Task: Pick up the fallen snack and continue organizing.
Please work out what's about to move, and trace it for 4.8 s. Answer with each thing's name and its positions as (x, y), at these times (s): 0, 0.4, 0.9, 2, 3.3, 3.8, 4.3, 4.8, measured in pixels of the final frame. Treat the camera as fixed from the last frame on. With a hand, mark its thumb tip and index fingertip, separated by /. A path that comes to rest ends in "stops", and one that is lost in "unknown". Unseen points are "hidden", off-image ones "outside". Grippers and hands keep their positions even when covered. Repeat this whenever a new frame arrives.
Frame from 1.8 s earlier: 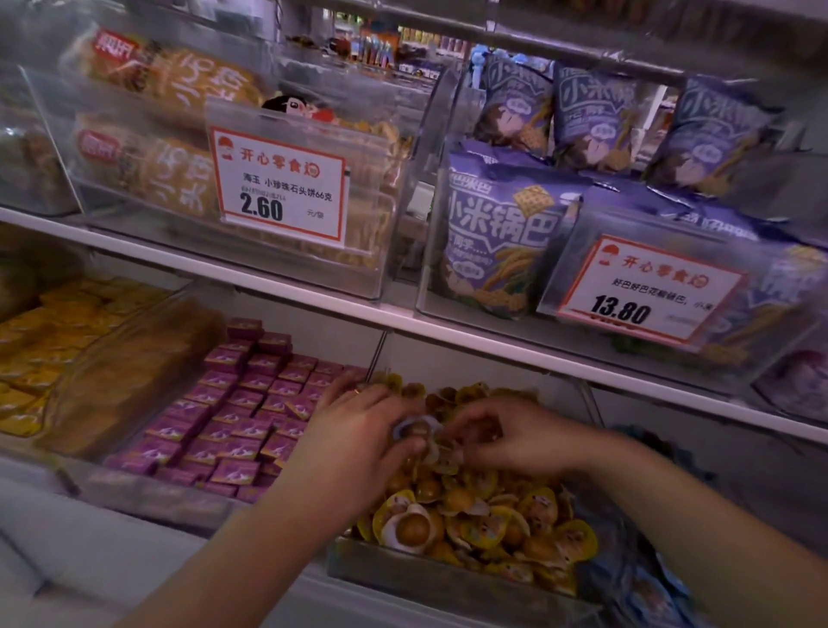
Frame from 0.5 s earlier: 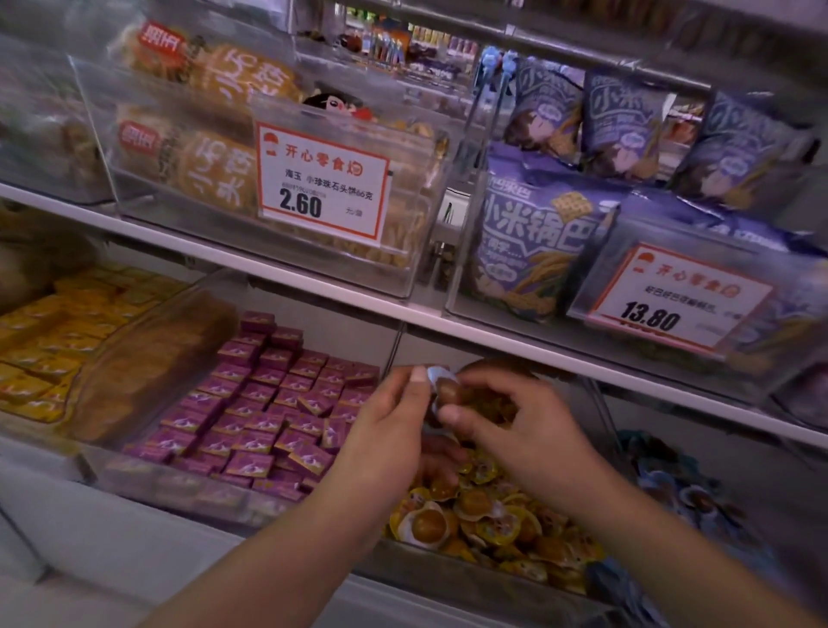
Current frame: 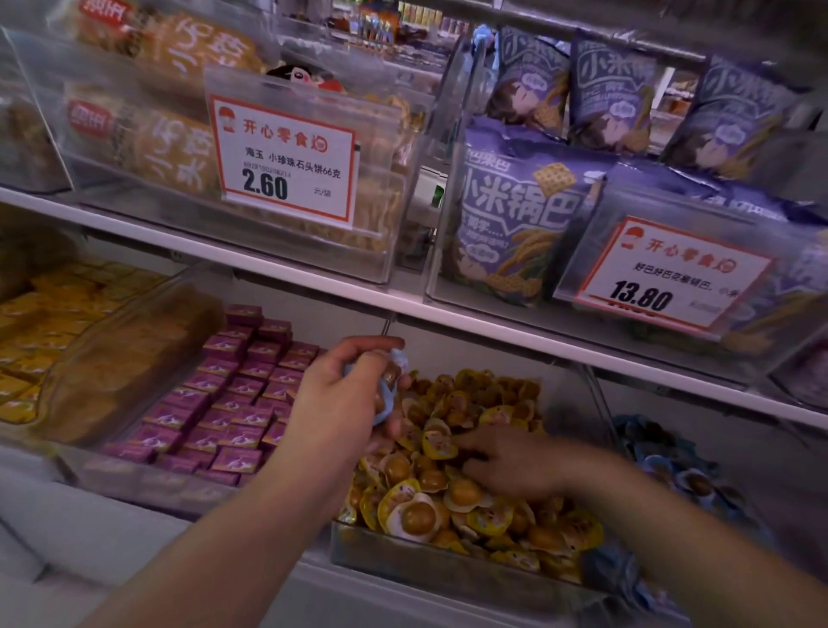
blue egg snack packets: (386, 383) (394, 386) (391, 387) (394, 387) (401, 381) (450, 395) (644, 459) hidden
blue egg snack packets: hidden hidden hidden hidden hidden (535, 407) (660, 460) hidden
left hand: (381, 355)/(402, 349) (388, 359)/(413, 358) (388, 360)/(409, 359) (404, 366)/(414, 360) (409, 371)/(417, 359) (457, 393)/(468, 368) (674, 520)/(632, 403) (494, 422)/(509, 413)
right hand: (458, 463)/(437, 451) (454, 398)/(438, 384) (463, 419)/(469, 405) (437, 410)/(433, 399) (418, 409)/(442, 409) (540, 370)/(510, 380) (605, 432)/(588, 440) (637, 401)/(632, 393)

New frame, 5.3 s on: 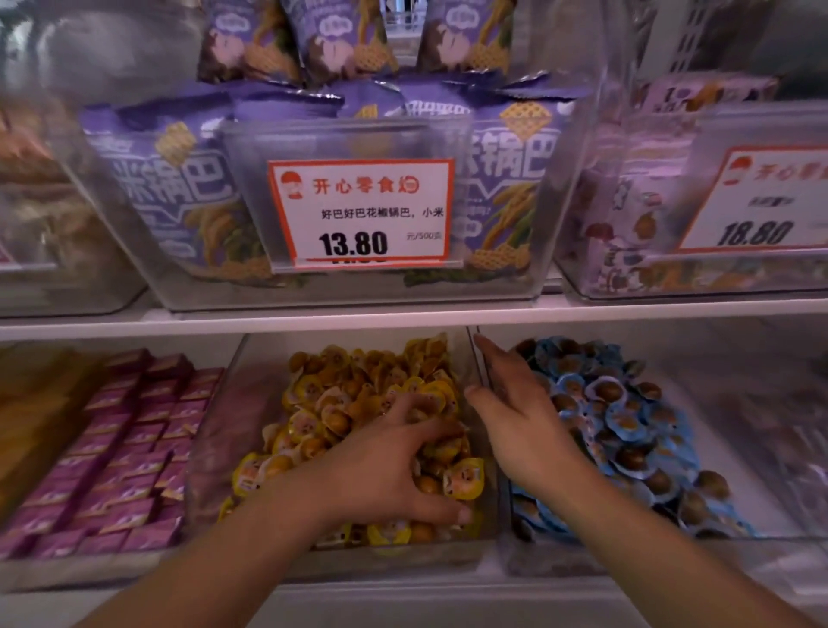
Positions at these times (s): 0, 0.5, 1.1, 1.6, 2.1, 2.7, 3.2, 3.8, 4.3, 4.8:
bunch of blue egg snack packets: hidden (387, 445) (400, 449) (392, 422) (385, 393) (313, 437) (327, 419) (355, 424) (369, 428) (363, 454)
yellow egg snack packet: hidden hidden hidden hidden hidden hidden hidden (310, 383) (325, 393) (324, 392)
left hand: (466, 518)/(462, 418) (359, 388)/(345, 350) (397, 473)/(411, 416) (429, 485)/(443, 405) (411, 381)/(399, 395) (310, 395)/(335, 401) (314, 386)/(344, 395) (334, 381)/(346, 384) (307, 406)/(309, 359) (360, 465)/(358, 427)
right hand: (470, 381)/(470, 326) (469, 381)/(474, 328) (469, 380)/(472, 330) (468, 382)/(470, 329) (465, 383)/(468, 330) (299, 433)/(315, 394) (348, 405)/(345, 406) (372, 400)/(375, 390) (357, 391)/(355, 395) (362, 464)/(359, 427)

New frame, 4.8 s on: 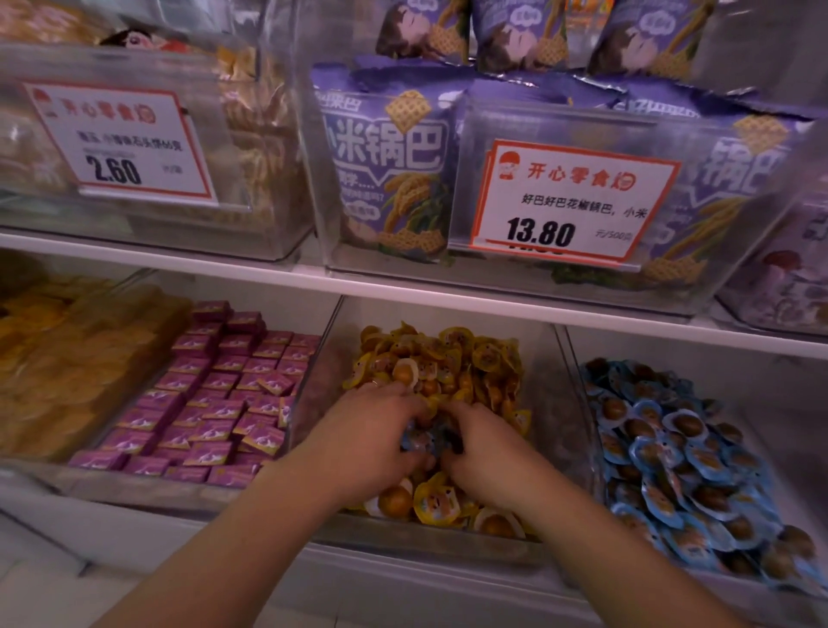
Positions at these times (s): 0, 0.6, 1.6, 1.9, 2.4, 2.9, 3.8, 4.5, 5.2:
bunch of blue egg snack packets: (427, 440) (430, 369) hidden hidden hidden hidden hidden hidden hidden
blue egg snack packet: hidden hidden hidden hidden hidden (520, 399) (599, 380) (593, 384) (591, 384)
left hand: (433, 450)/(433, 414) (450, 376)/(442, 341) (515, 485)/(511, 443) (435, 420)/(429, 401) (468, 447)/(469, 413) (502, 391)/(509, 369) (454, 392)/(457, 379) (447, 439)/(428, 430) (483, 414)/(466, 398)
right hand: (432, 450)/(428, 413) (462, 383)/(450, 372) (591, 423)/(569, 396) (591, 420)/(561, 396) (584, 418)/(555, 397) (549, 415)/(552, 361) (582, 377)/(579, 362) (577, 385)/(575, 364) (574, 386)/(571, 367)

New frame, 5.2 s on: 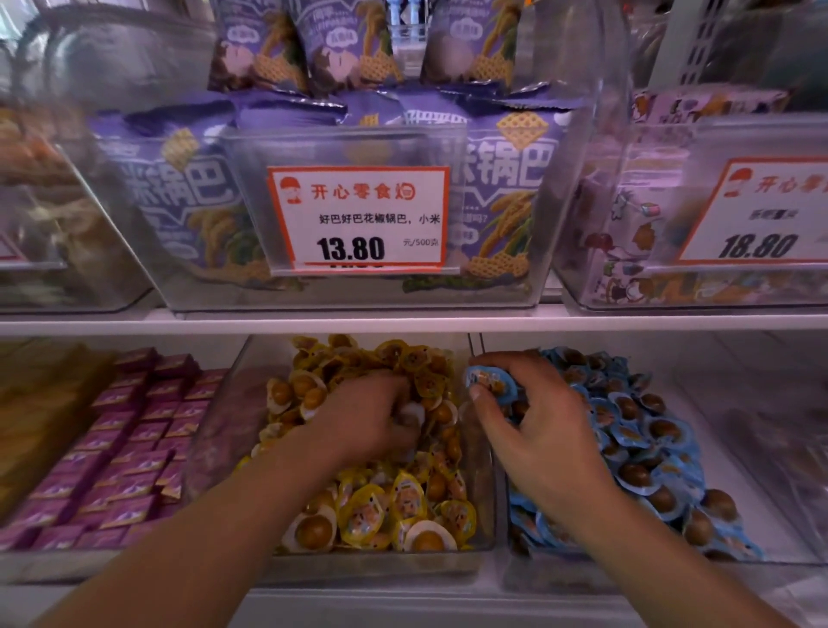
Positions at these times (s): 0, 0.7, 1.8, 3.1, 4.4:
blue egg snack packet: (492, 382) (489, 381) (518, 433) hidden hidden
blue egg snack packet: (410, 417) hidden (492, 400) hidden hidden
blue egg snack packet: hidden hidden hidden (392, 526) (553, 451)
left hand: (415, 425)/(399, 410) (422, 412)/(427, 391) (499, 398)/(493, 394) (407, 439)/(416, 389) (168, 457)/(170, 432)
right hand: (476, 386)/(471, 368) (474, 387)/(468, 365) (513, 382)/(467, 390) (464, 402)/(462, 368) (557, 447)/(560, 427)

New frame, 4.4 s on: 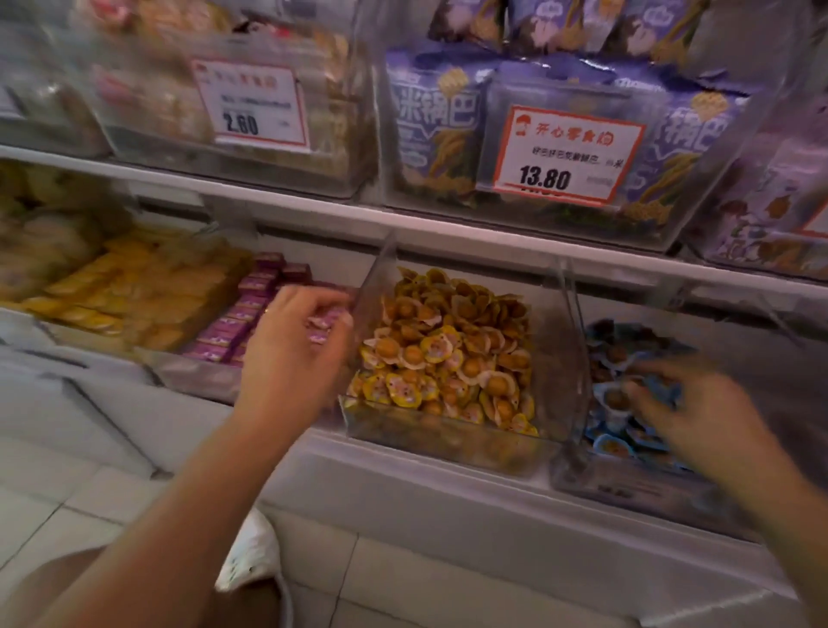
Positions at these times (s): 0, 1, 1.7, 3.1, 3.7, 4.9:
left hand: (346, 315)/(349, 298) (357, 352)/(349, 313) (355, 352)/(352, 315) (357, 352)/(352, 316) (356, 351)/(351, 314) (464, 407)/(450, 414)
right hand: (629, 386)/(633, 373) (360, 387)/(374, 346) (343, 386)/(332, 404) (399, 396)/(405, 392) (344, 377)/(333, 359) (570, 317)/(561, 338)

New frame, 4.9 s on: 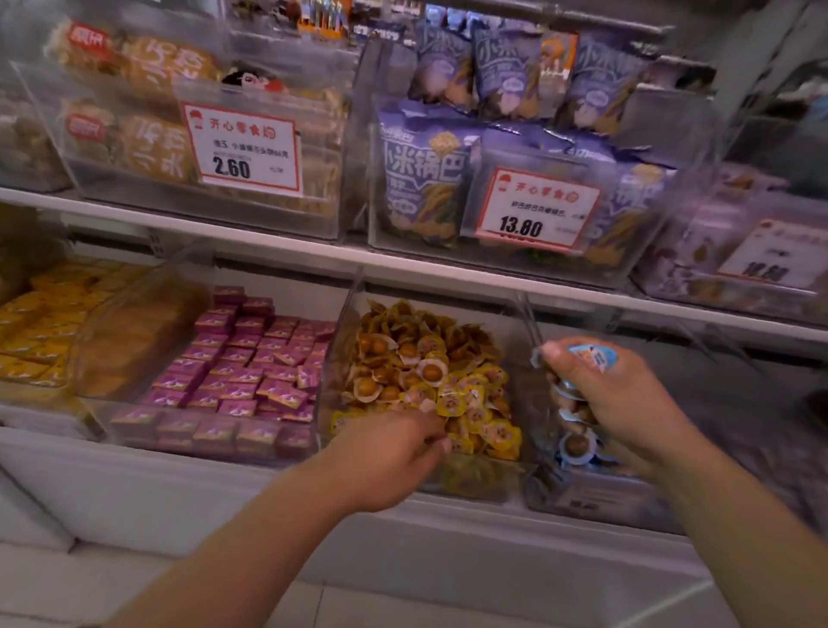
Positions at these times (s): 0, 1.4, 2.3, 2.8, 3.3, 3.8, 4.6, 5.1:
handful of blue egg snack packets: (580, 366) (559, 372) (608, 366) hidden hidden hidden hidden hidden
left hand: (450, 437)/(434, 445) (438, 442)/(423, 454) (471, 346)/(477, 329) (447, 430)/(426, 441) (317, 368)/(328, 351) (335, 359)/(346, 344) (345, 356)/(355, 344) (345, 356)/(356, 342)
right hand: (547, 348)/(537, 367) (536, 343)/(520, 356) (585, 328)/(572, 331) (624, 338)/(607, 333) (370, 423)/(347, 397) (432, 399)/(419, 375) (397, 420)/(383, 396) (389, 431)/(378, 407)

